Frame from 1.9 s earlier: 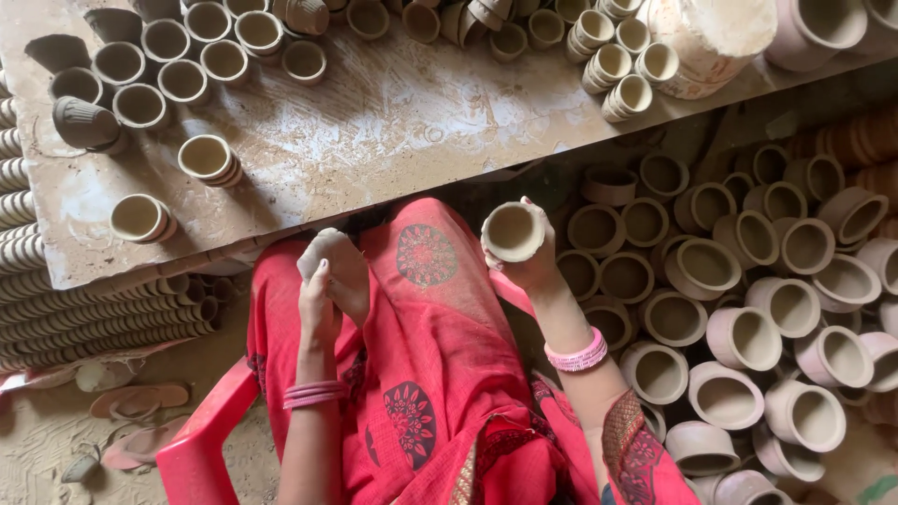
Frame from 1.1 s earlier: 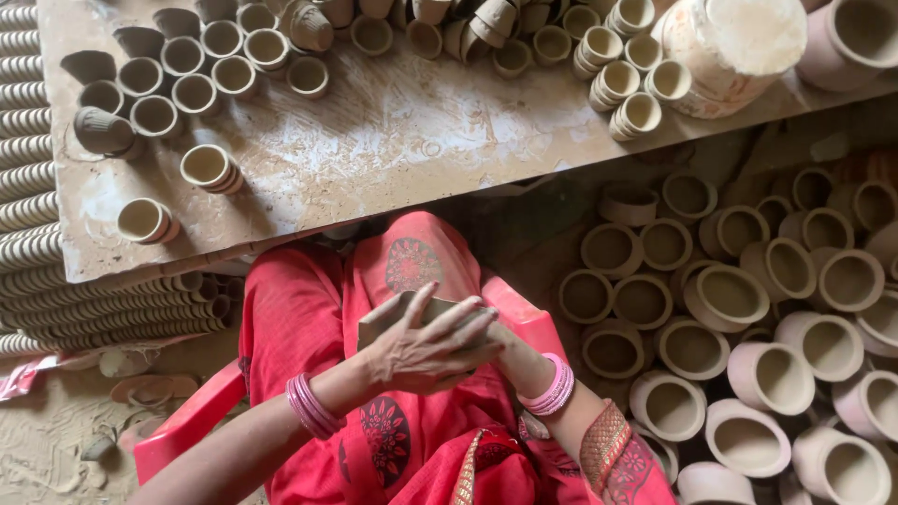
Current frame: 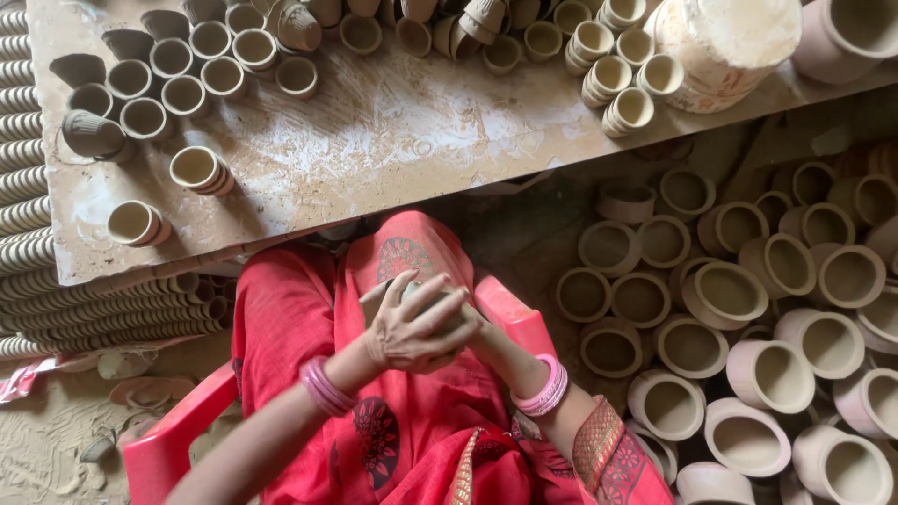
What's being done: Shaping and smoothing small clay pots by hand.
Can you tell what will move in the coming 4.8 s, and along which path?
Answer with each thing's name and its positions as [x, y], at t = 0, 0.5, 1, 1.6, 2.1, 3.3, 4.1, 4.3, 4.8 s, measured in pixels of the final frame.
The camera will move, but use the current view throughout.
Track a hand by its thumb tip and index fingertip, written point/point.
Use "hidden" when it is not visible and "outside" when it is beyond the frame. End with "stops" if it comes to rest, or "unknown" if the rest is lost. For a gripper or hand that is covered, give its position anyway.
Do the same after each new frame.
small ribbed clay cup: [419, 281] [421, 294] [422, 299] [422, 296] [423, 293] hidden [446, 282] [448, 274] [438, 283]
grey-green sandpaper piece: [400, 302] [403, 281] [398, 293] [385, 307] [411, 307] [395, 299] [372, 293] [355, 289] [399, 305]
left hand: [455, 343]/[476, 328] [420, 279]/[411, 243] [436, 330]/[446, 306] [437, 316]/[434, 281] [409, 267]/[416, 242] [448, 300]/[448, 267] [342, 265]/[360, 240] [327, 280]/[337, 238] [445, 315]/[441, 289]
right hand: [418, 286]/[420, 279] [415, 295]/[410, 286] [416, 306]/[420, 294] [401, 294]/[398, 290] [421, 282]/[431, 279] [425, 286]/[412, 262] [443, 263]/[422, 283] [454, 249]/[421, 277] [451, 259]/[427, 263]

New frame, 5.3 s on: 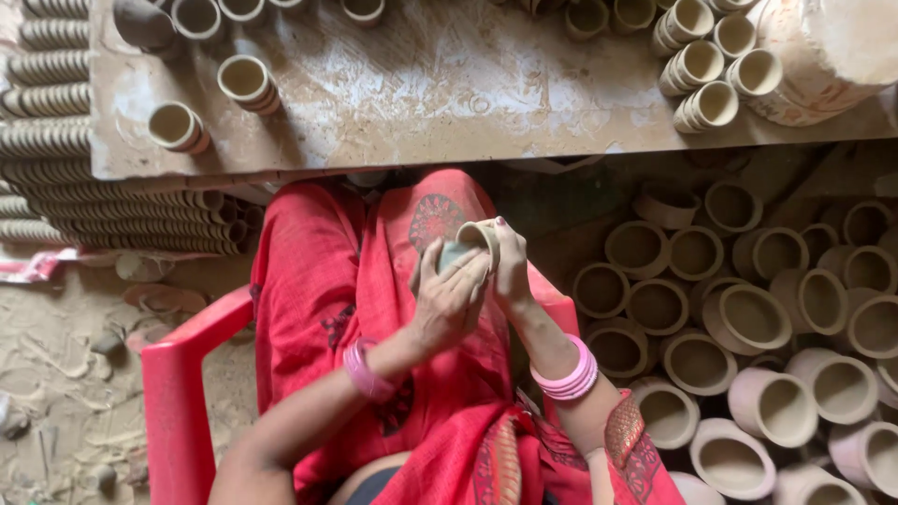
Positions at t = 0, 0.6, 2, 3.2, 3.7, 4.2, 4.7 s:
small ribbed clay cup: [478, 247] [479, 255] [481, 266] [477, 260] [498, 255] [487, 267] [481, 261]
grey-green sandpaper piece: [442, 262] [395, 223] [426, 278] [428, 272] [385, 261] [414, 256] [447, 279]
left hand: [478, 280]/[483, 254] [451, 289]/[472, 264] [476, 301]/[481, 286] [472, 302]/[492, 281] [389, 283]/[398, 234] [466, 303]/[485, 272] [479, 291]/[486, 258]
right hand: [504, 226]/[475, 232] [485, 224]/[462, 240] [491, 242]/[472, 249] [481, 239]/[469, 246] [519, 220]/[470, 242] [496, 234]/[469, 244] [502, 235]/[473, 239]

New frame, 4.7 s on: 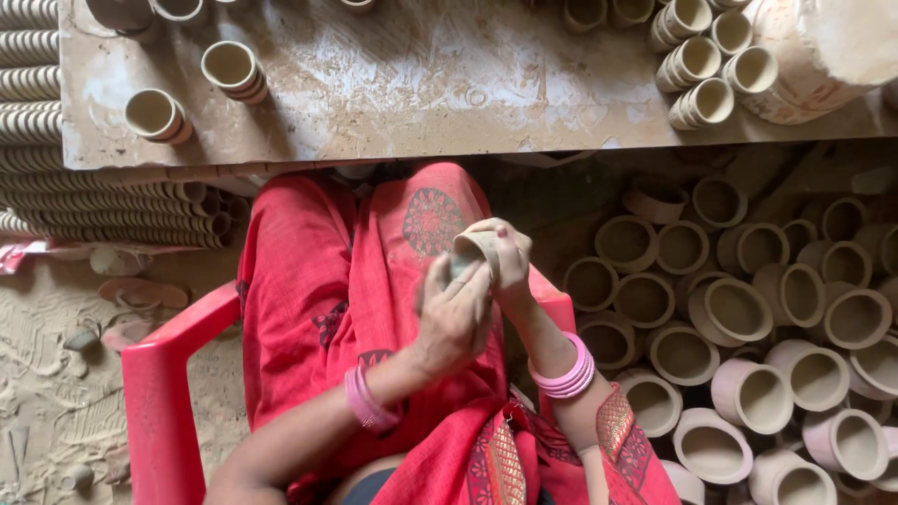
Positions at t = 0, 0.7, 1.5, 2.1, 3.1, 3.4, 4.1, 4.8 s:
small ribbed clay cup: [478, 257] [474, 256] [479, 244] [489, 254] [476, 251] [475, 252] [508, 243] [476, 270]
grey-green sandpaper piece: [443, 275] [404, 246] [451, 266] [467, 285] [430, 286] [427, 278] [393, 219] [437, 264]
left hand: [476, 288]/[484, 255] [460, 286]/[471, 267] [475, 278]/[478, 274] [477, 303]/[490, 273] [475, 301]/[485, 274] [476, 284]/[483, 268] [404, 239]/[416, 209] [448, 274]/[449, 227]
right hand: [502, 231]/[470, 233] [482, 229]/[460, 239] [490, 236]/[470, 221] [507, 247]/[480, 229] [494, 230]/[468, 233] [498, 228]/[466, 236] [526, 208]/[486, 231] [496, 246]/[462, 243]

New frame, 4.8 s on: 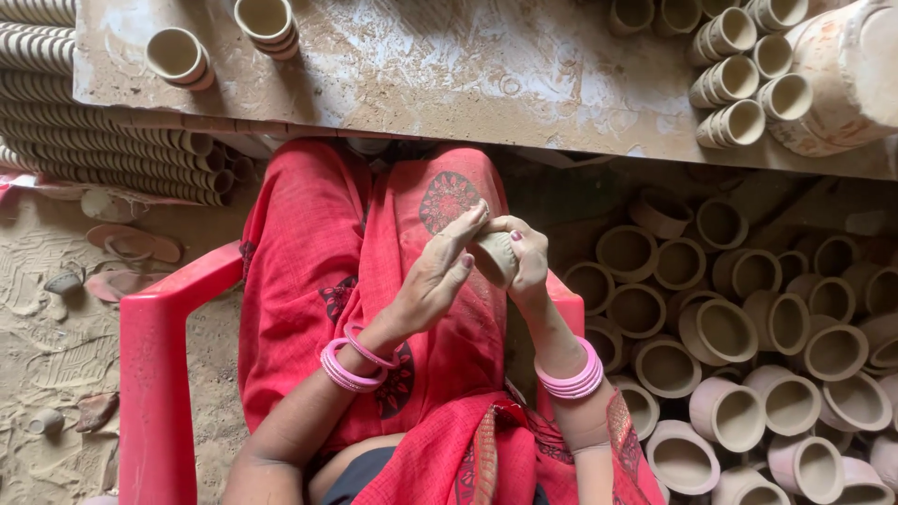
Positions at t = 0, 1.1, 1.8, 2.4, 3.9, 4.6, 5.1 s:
small ribbed clay cup: [494, 258] [484, 260] [458, 227] [454, 235] [457, 261] [477, 254] [453, 270]
grey-green sandpaper piece: [459, 247] [463, 235] [429, 242] [423, 215] [416, 216] [435, 230] [422, 200]
left hand: [470, 258]/[475, 210] [470, 247]/[476, 208] [406, 206]/[448, 192] [401, 203]/[442, 178] [421, 219]/[413, 168] [446, 253]/[443, 189] [417, 186]/[422, 147]
right hand: [518, 235]/[482, 229] [491, 246]/[479, 238] [445, 256]/[472, 201] [446, 265]/[477, 208] [442, 297]/[466, 226] [451, 275]/[464, 222] [449, 295]/[451, 236]

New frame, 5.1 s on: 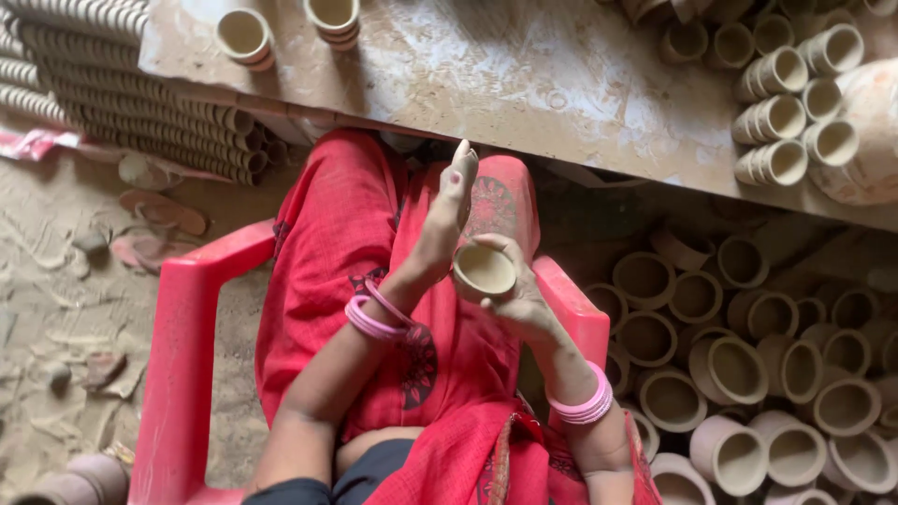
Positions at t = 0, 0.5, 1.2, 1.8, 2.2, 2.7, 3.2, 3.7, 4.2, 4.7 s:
small ribbed clay cup: [484, 269] [508, 252] [531, 232] [495, 256] [479, 269] [520, 240] [505, 255] [490, 270] [474, 285] [458, 301]
grey-green sandpaper piece: [463, 196] [435, 203] [489, 242] [467, 222] [470, 225] [435, 226] [463, 226] [486, 253] [456, 328] [471, 240]
left hand: [462, 182]/[469, 144] [418, 191]/[436, 150] [516, 271]/[503, 220] [477, 234]/[480, 195] [456, 214]/[485, 199] [416, 203]/[448, 180] [478, 269]/[486, 205] [503, 296]/[520, 254] [531, 402]/[559, 383] [469, 221]/[491, 208]
right hand: [479, 293]/[484, 236] [548, 254]/[484, 224] [510, 266]/[530, 208] [471, 281]/[503, 222] [469, 289]/[491, 230] [488, 269]/[519, 208] [486, 281]/[494, 233] [461, 304]/[471, 263] [471, 314]/[478, 276] [457, 308]/[465, 272]

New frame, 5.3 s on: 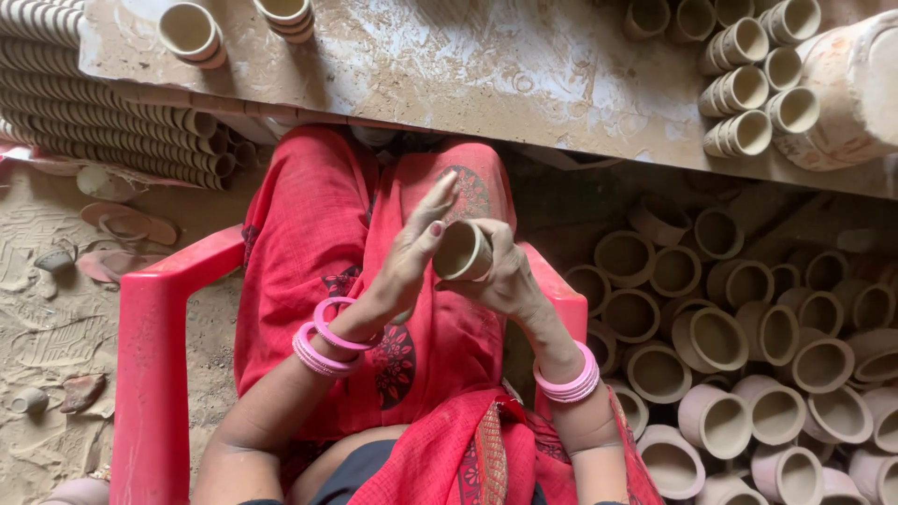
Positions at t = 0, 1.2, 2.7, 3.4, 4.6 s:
small ribbed clay cup: [462, 252] hidden [465, 212] [476, 204] hidden
grey-green sandpaper piece: [436, 224] [446, 269] [436, 252] [426, 217] [429, 222]
left hand: [438, 223]/[447, 180] [497, 254]/[511, 219] [417, 218]/[433, 183] [430, 225]/[436, 179] [458, 228]/[465, 173]
right hand: [440, 284]/[475, 222] [477, 211]/[498, 205] [485, 229]/[476, 216] [503, 222]/[487, 204] [459, 262]/[454, 239]

